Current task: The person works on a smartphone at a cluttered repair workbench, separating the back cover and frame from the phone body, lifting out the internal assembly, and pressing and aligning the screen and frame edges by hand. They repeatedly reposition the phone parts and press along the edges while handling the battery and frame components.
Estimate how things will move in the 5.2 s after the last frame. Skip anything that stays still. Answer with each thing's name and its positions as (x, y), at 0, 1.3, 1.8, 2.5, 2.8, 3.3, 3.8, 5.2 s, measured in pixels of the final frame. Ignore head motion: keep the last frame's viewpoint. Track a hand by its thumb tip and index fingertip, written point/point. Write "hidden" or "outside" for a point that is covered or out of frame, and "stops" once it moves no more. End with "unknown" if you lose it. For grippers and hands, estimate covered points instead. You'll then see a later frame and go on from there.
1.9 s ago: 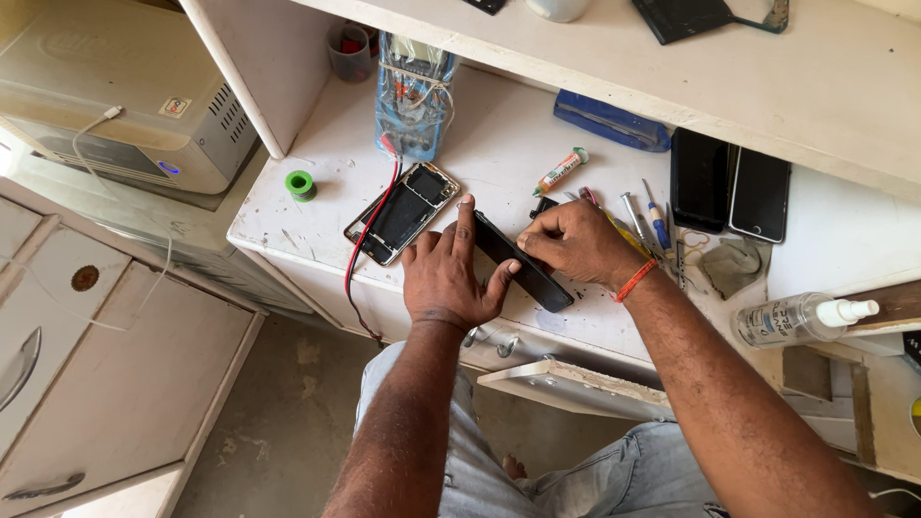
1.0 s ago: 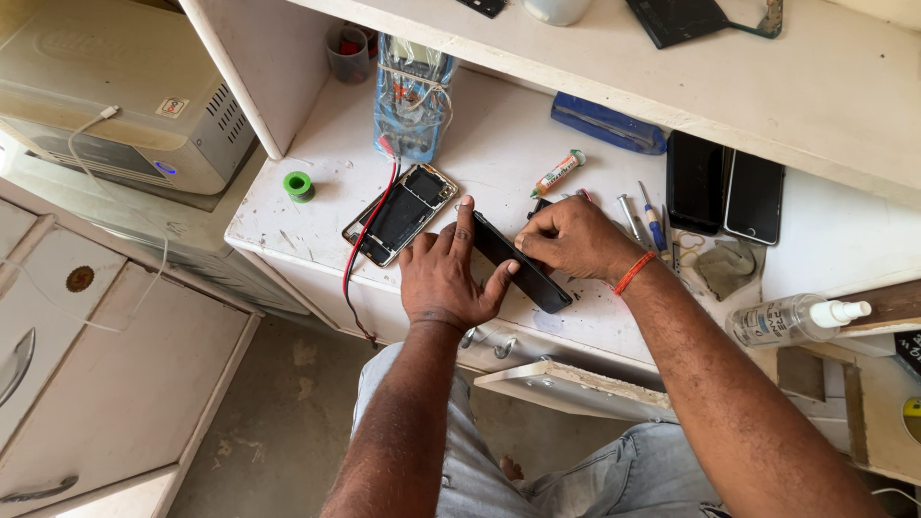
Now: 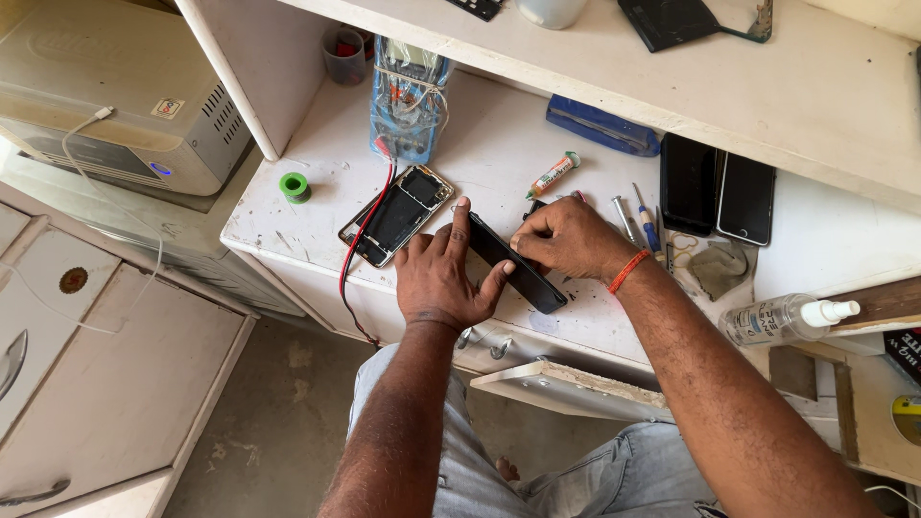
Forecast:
right hand: (517, 244)/(518, 252) (517, 245)/(520, 253) (516, 245)/(519, 253) (517, 245)/(518, 253) (517, 246)/(519, 253) (517, 246)/(519, 253) (518, 246)/(519, 252) (519, 249)/(492, 236)

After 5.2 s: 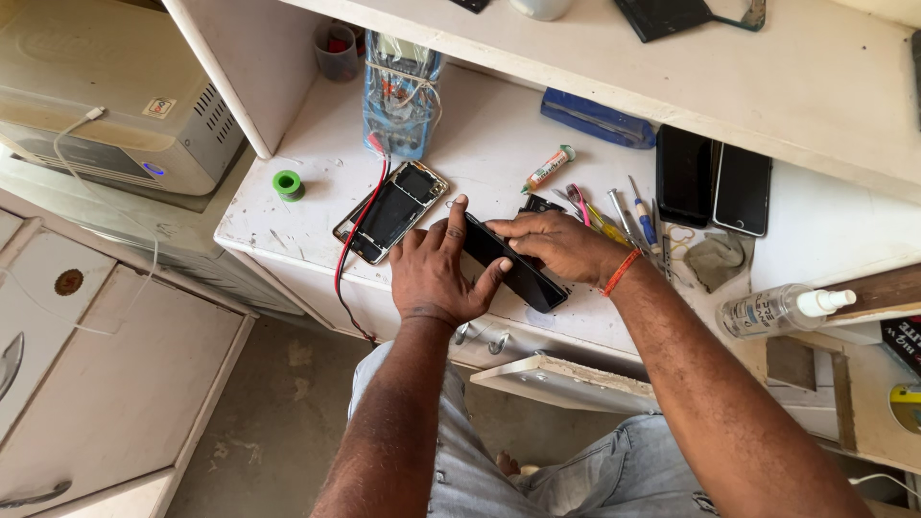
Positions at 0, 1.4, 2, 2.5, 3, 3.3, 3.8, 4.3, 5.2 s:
black smartphone with exposed back: (514, 262) (483, 261) (476, 256) (514, 255) stops
left hand: (510, 263)/(456, 197) (468, 269)/(442, 210) (471, 263)/(442, 209) (503, 255)/(464, 198) (521, 274)/(483, 214) (522, 273)/(476, 204) (522, 274)/(477, 202) (516, 269)/(481, 198) (517, 270)/(483, 206)
right hand: (515, 243)/(489, 231) (474, 289)/(482, 247) (482, 279)/(477, 239) (521, 254)/(513, 232) (534, 227)/(528, 231) (526, 229)/(522, 234) stops

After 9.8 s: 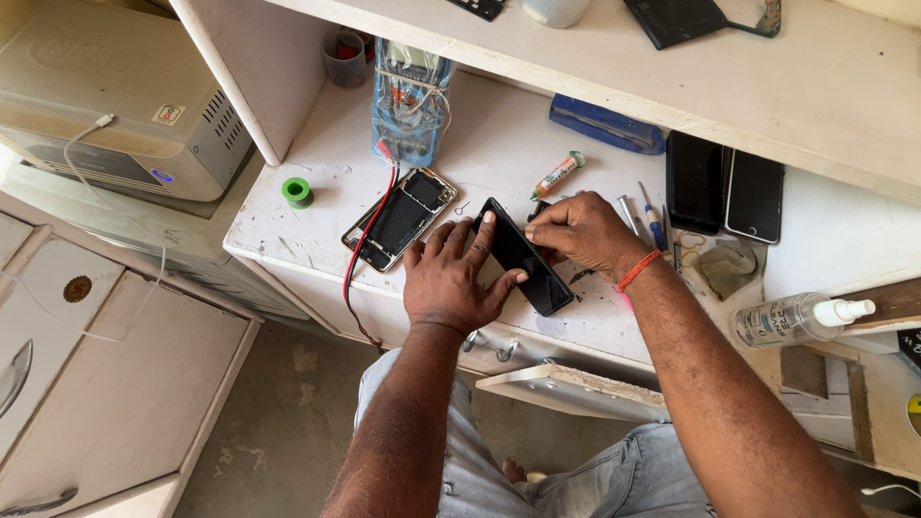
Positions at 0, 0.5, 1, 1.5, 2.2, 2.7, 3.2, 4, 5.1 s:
black smartphone with exposed back: (522, 256) (522, 257) (522, 257) (521, 257) (520, 257) (520, 253) (527, 224) (517, 223) (527, 225)
left hand: (524, 275)/(490, 211) (524, 276)/(489, 212) (523, 276)/(488, 212) (523, 275)/(488, 213) (524, 276)/(487, 213) (516, 274)/(483, 219) (523, 289)/(474, 230) (517, 280)/(480, 224) (517, 284)/(482, 238)
right hand: (532, 233)/(530, 238) (532, 233)/(528, 237) (532, 233)/(528, 238) (532, 234)/(528, 238) (531, 233)/(527, 237) (537, 251)/(527, 237) (538, 246)/(540, 216) (535, 240)/(535, 218) (554, 238)/(545, 225)

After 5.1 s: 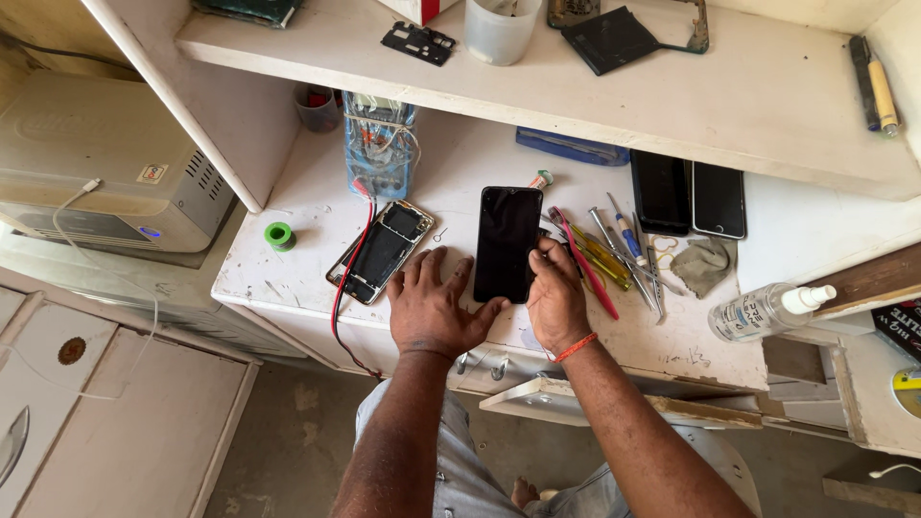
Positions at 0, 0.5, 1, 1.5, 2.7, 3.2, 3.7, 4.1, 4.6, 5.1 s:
black smartphone with exposed back: (508, 245) (507, 244) (506, 245) (505, 246) (506, 244) (504, 244) (500, 236) (497, 285) (495, 292) (503, 287)
left hand: (504, 302)/(466, 261) (503, 303)/(465, 262) (503, 302)/(463, 262) (503, 303)/(464, 265) (502, 304)/(463, 264) (504, 303)/(462, 245) (492, 288)/(458, 248) (464, 283)/(439, 228) (468, 276)/(443, 236) (496, 284)/(452, 229)
right hand: (535, 254)/(525, 243) (538, 252)/(526, 243) (536, 252)/(524, 244) (535, 252)/(524, 244) (535, 252)/(525, 245) (526, 256)/(522, 245) (512, 251)/(513, 225) (505, 300)/(504, 274) (497, 282)/(490, 273) (506, 271)/(503, 272)

